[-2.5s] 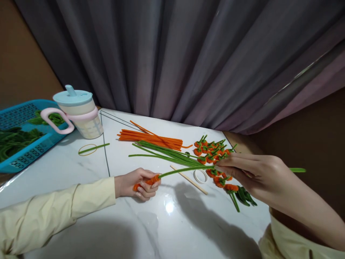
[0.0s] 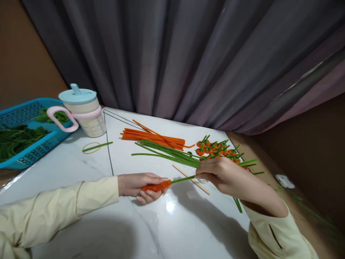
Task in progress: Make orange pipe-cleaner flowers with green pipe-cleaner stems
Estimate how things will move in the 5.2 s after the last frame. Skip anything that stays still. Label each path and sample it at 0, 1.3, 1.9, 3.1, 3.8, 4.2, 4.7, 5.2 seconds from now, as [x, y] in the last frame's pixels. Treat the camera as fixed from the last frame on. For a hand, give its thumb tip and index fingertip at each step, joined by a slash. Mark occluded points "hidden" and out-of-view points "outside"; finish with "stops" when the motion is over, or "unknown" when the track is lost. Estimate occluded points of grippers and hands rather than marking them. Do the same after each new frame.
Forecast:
orange pipe-cleaner coil: [157, 186] [160, 185] [150, 179] [186, 181] [180, 187] [179, 182] [180, 180] [185, 186]
green pipe-cleaner stem: [194, 177] [181, 180] [182, 188] [206, 192] [205, 195] [199, 196] [201, 195] [203, 196]
left hand: [167, 178]/[163, 193] [167, 176]/[163, 192] [165, 174]/[157, 182] [196, 184]/[194, 186] [191, 179]/[189, 185] [188, 174]/[185, 179] [186, 172]/[184, 176] [193, 173]/[189, 179]
right hand: [200, 172]/[200, 185] [186, 177]/[188, 188] [210, 208]/[181, 209] [194, 216]/[188, 214] [191, 214]/[189, 218] [187, 218]/[186, 221] [189, 216]/[187, 219] [191, 219]/[186, 222]

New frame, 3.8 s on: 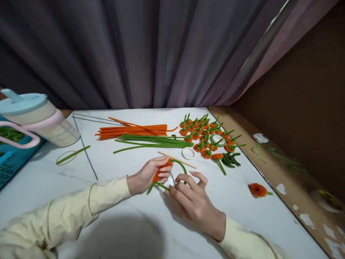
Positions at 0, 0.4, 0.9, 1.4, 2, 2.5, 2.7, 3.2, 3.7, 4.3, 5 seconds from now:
orange pipe-cleaner coil: [161, 169] [160, 165] [160, 163] [166, 167] [168, 165] [162, 162] [164, 163] [164, 160] [165, 165] [168, 163] [170, 163]
green pipe-cleaner stem: [184, 170] [180, 172] [181, 171] [183, 171] [185, 167] [179, 167] [184, 167] [185, 168] [187, 167] [187, 162] [187, 163]
left hand: [171, 159]/[170, 165] [168, 156]/[166, 161] [167, 154]/[163, 158] [172, 153]/[168, 160] [174, 151]/[169, 159] [169, 148]/[163, 155] [171, 149]/[165, 157] [172, 149]/[167, 156] [175, 149]/[171, 158] [170, 155]/[170, 163] [172, 156]/[174, 164]
right hand: [173, 190]/[172, 194] [169, 195]/[170, 198] [170, 192]/[171, 196] [173, 194]/[171, 199] [175, 188]/[171, 187] [163, 192]/[169, 198] [167, 191]/[170, 199] [167, 193]/[168, 200] [175, 186]/[169, 177] [181, 178]/[177, 176] [178, 179]/[179, 185]

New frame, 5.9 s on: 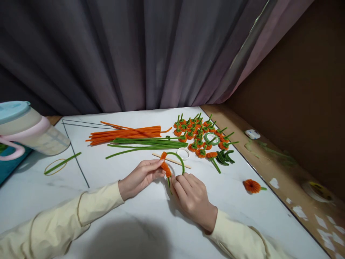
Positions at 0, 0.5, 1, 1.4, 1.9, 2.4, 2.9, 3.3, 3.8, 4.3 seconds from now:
left hand: [165, 161]/[167, 166] [163, 158]/[165, 164] [166, 163]/[169, 171] [164, 159]/[165, 165] [165, 163]/[165, 167] [166, 166]/[165, 169] [166, 164]/[167, 175] [166, 163]/[170, 169] [167, 168]/[173, 168] [167, 163]/[171, 171]
right hand: [172, 180]/[175, 189] [173, 180]/[169, 178] [176, 184]/[169, 178] [175, 181]/[169, 177] [172, 184]/[171, 191] [172, 184]/[169, 191] [173, 185]/[168, 187] [176, 182]/[168, 179] [175, 182]/[168, 180] [176, 183]/[167, 182]

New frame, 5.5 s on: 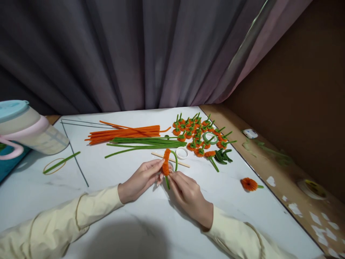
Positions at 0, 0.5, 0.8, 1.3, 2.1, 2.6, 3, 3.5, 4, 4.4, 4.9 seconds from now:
orange pipe-cleaner coil: [166, 163] [165, 163] [166, 163] [165, 163] [167, 165] [167, 170] [168, 171] [169, 170] [168, 169] [168, 169] [169, 171]
green pipe-cleaner stem: [176, 161] [174, 161] [174, 162] [171, 162] [159, 159] [157, 159] [157, 158] [158, 157] [156, 158] [158, 159] [160, 161]
left hand: [166, 161]/[169, 170] [164, 160]/[167, 168] [165, 163]/[169, 169] [164, 161]/[166, 169] [169, 172]/[164, 181] [169, 176]/[163, 181] [168, 177]/[164, 180] [168, 177]/[166, 179] [167, 175]/[165, 181] [166, 175]/[165, 181] [167, 179]/[166, 185]
right hand: [171, 181]/[165, 181] [170, 178]/[165, 180] [170, 178]/[165, 182] [170, 177]/[164, 179] [173, 174]/[169, 180] [172, 174]/[170, 179] [171, 174]/[171, 180] [174, 172]/[172, 178] [172, 177]/[170, 183] [175, 168]/[175, 175] [171, 173]/[174, 166]

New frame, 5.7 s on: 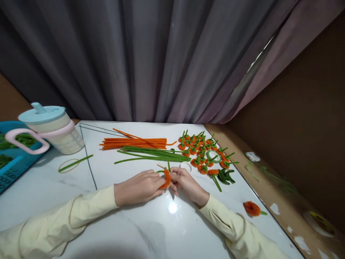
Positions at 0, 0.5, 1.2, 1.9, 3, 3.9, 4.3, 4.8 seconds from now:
orange pipe-cleaner coil: [167, 179] [172, 171] [170, 167] [161, 164] [150, 163] [150, 166] [151, 166] [150, 171]
green pipe-cleaner stem: [169, 167] [165, 164] [158, 165] [166, 171] [155, 174] [138, 165] [142, 162] [117, 181]
left hand: [165, 190]/[164, 189] [163, 171]/[160, 172] [155, 158]/[152, 161] [159, 156]/[155, 171] [154, 163]/[151, 162] [149, 171]/[151, 166] [150, 166]/[147, 178] [145, 165]/[146, 174]
right hand: [166, 173]/[171, 179] [172, 166]/[172, 170] [175, 164]/[177, 169] [169, 168]/[169, 170] [161, 180]/[158, 185] [164, 159]/[155, 161] [157, 167]/[147, 158] [154, 166]/[151, 177]

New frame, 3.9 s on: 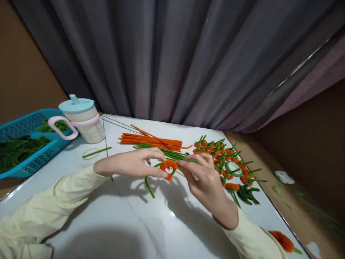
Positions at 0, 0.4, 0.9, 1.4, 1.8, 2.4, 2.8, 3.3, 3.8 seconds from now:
orange pipe-cleaner coil: [169, 169] [170, 170] [168, 175] [168, 168] [167, 170] [162, 161] [162, 160] [170, 167] [169, 173]
green pipe-cleaner stem: [156, 166] [161, 164] [136, 179] [155, 166] [148, 184] [143, 182] [139, 185] [143, 179] [178, 184]
left hand: [169, 175]/[169, 169] [170, 170]/[165, 182] [165, 168]/[164, 177] [170, 171]/[169, 175] [172, 169]/[171, 172] [164, 159]/[169, 161] [164, 158]/[169, 160] [169, 164]/[171, 164] [171, 162]/[172, 156]
right hand: [184, 165]/[174, 165] [176, 173]/[167, 161] [173, 171]/[169, 182] [170, 167]/[166, 165] [174, 169]/[170, 170] [176, 167]/[178, 178] [167, 177]/[168, 156] [169, 170]/[162, 169] [169, 172]/[163, 175]

